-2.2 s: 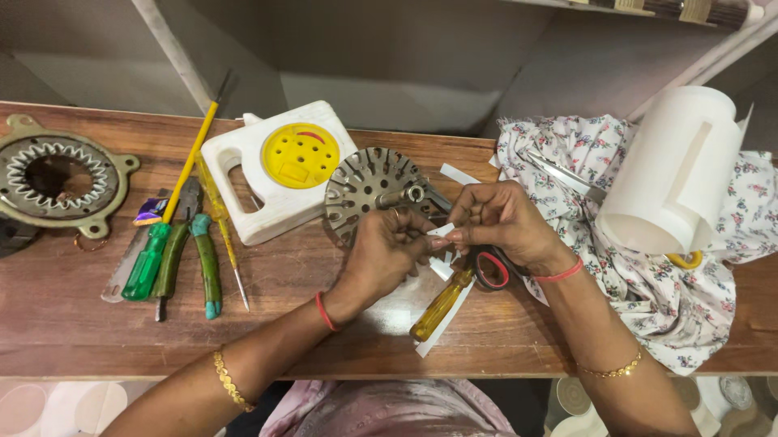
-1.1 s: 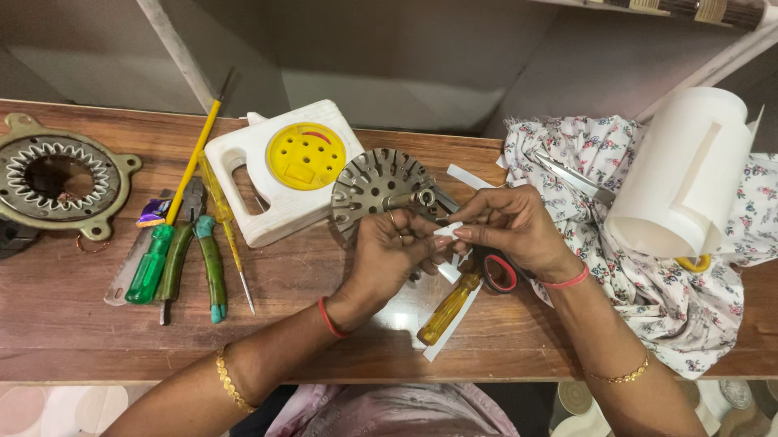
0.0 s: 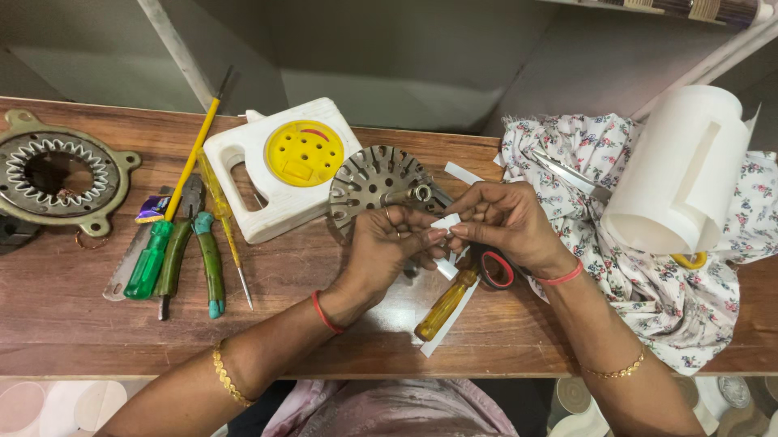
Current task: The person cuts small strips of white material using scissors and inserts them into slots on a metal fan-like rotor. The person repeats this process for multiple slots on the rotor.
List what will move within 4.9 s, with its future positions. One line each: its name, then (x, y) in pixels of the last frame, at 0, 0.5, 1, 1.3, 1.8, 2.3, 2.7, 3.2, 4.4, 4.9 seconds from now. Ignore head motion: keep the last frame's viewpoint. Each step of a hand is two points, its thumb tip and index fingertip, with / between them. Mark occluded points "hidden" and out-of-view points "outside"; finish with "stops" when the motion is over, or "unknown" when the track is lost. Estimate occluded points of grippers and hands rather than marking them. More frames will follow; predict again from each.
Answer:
scissors with black and red handles: (483, 255) (483, 255) (474, 229) (488, 232) (493, 285) (496, 282) (496, 283) (494, 281) (488, 285) (500, 234)
small white insulation piece: (445, 223) (444, 224) (445, 227) (444, 228) (454, 227) (455, 227) (456, 228) (458, 230) (456, 235) hidden
left hand: (437, 233)/(437, 226) (438, 231)/(440, 227) (433, 234)/(435, 230) (432, 235)/(434, 231) (445, 233)/(446, 232) (441, 234)/(445, 231) (444, 235)/(447, 231) (445, 239)/(449, 233) (445, 241)/(448, 238) (394, 269)/(410, 262)
right hand: (457, 229)/(449, 214) (455, 230)/(449, 216) (497, 276)/(506, 241) (511, 277)/(525, 243) (508, 349)/(496, 307) (523, 342)/(508, 311) (520, 334)/(503, 319) (520, 335)/(490, 303) (506, 335)/(497, 319) (522, 269)/(535, 248)

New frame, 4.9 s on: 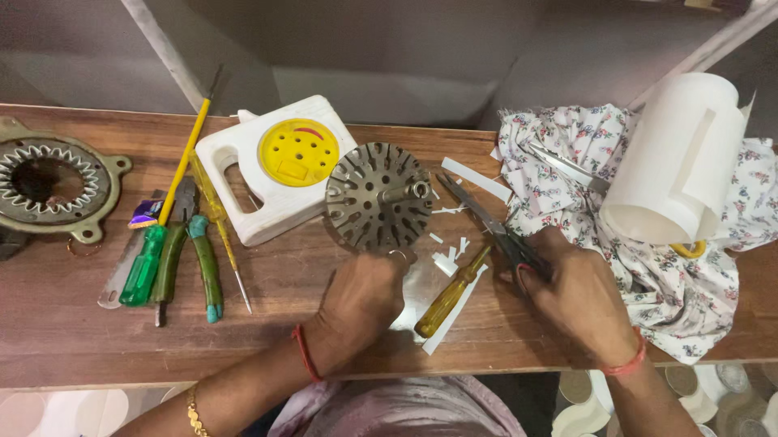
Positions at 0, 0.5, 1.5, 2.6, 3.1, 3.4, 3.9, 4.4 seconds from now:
small white insulation piece: hidden hidden hidden hidden hidden (453, 224) (440, 242) (439, 234)
long white insulation strip: (477, 180) (469, 177) (488, 205) (493, 208) (489, 208) (498, 200) (489, 217) (488, 217)
left hand: (394, 271)/(410, 263) (401, 277)/(408, 269) (446, 231)/(444, 233) (447, 232)/(443, 227) (440, 235)/(440, 226) (431, 243)/(435, 225) (431, 256)/(430, 225) (436, 236)/(437, 236)
right hand: (521, 268)/(534, 246) (476, 196)/(482, 174) (503, 201)/(502, 183) (468, 223)/(465, 212) (457, 224)/(457, 218) (465, 215)/(467, 206) (451, 231)/(452, 225) (453, 231)/(454, 223)

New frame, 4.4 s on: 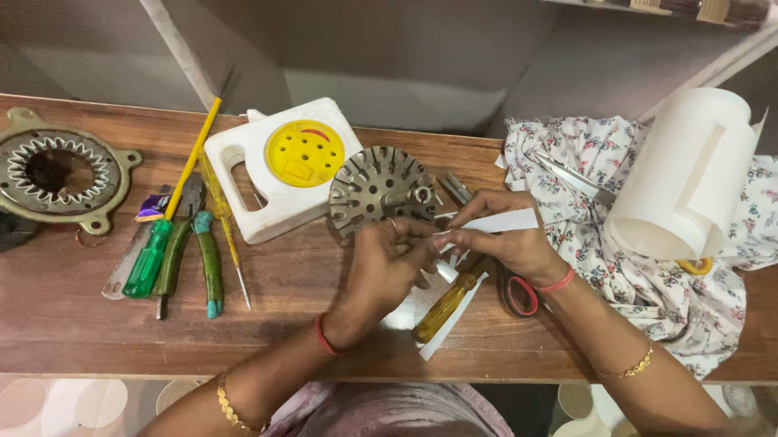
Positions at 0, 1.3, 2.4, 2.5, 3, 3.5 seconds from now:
scissors with black and red handles: (504, 265) (504, 265) (504, 265) (504, 265) (504, 265) (526, 267)
long white insulation strip: (491, 223) (490, 218) (487, 220) (486, 221) (478, 209) (478, 210)
right hand: (456, 236)/(457, 228) (455, 239)/(451, 219) (455, 241)/(449, 223) (454, 241)/(448, 223) (514, 273)/(531, 243) (549, 322)/(550, 283)

